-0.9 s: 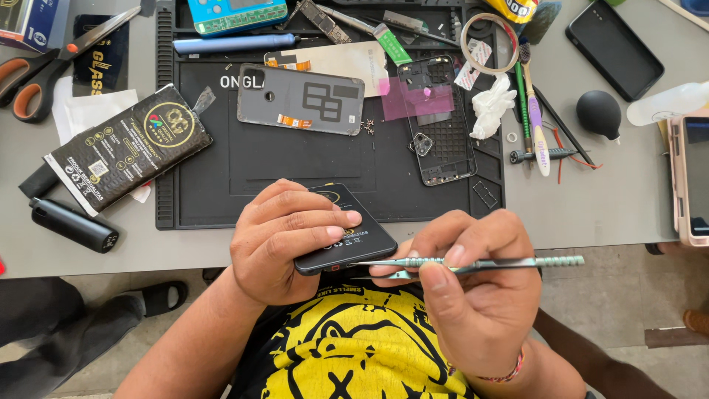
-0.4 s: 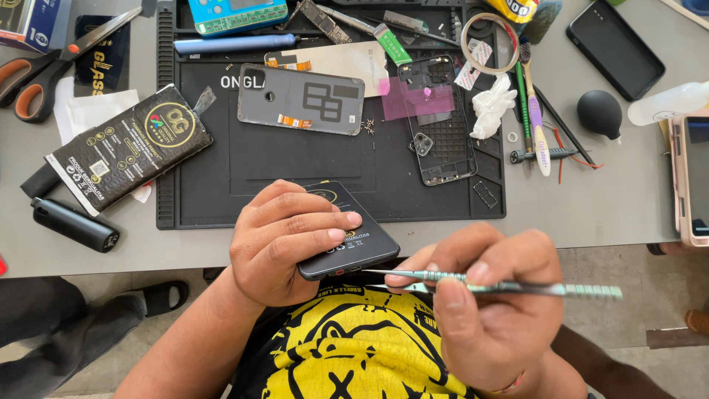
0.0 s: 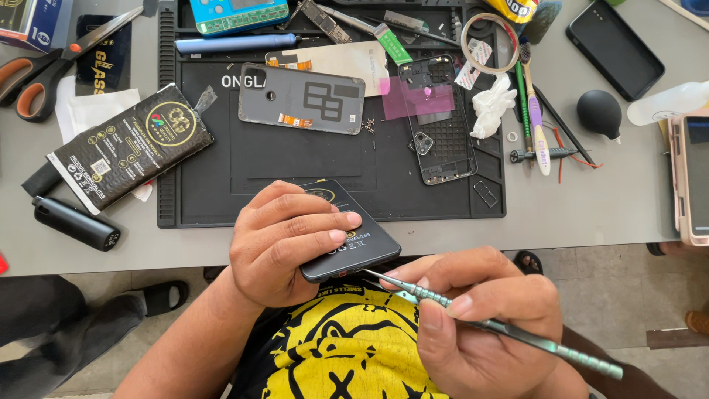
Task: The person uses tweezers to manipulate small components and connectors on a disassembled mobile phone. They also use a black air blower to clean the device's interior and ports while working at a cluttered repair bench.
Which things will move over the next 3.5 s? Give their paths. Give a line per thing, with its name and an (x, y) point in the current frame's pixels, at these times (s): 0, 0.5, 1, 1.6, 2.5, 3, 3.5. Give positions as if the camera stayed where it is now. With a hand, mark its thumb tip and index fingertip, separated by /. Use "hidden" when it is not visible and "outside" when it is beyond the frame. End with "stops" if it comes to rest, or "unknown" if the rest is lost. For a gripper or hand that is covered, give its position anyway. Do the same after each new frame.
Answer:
black smartphone with printed screen protector: (341, 232) (339, 230) (340, 230) (341, 231) (342, 231) (339, 224) (332, 183)
green metal tweezers: (493, 324) (465, 258) (493, 301) (494, 314) (494, 301) (494, 237) (469, 201)
left hand: (322, 254)/(341, 236) (317, 258)/(339, 236) (318, 255)/(339, 234) (318, 253)/(341, 234) (316, 251)/(344, 234) (325, 247)/(343, 223) (364, 237)/(381, 223)
right hand: (428, 310)/(467, 305) (441, 261)/(460, 253) (439, 291)/(475, 289) (434, 300)/(475, 297) (439, 290)/(471, 287) (470, 250)/(465, 241) (394, 223)/(446, 229)

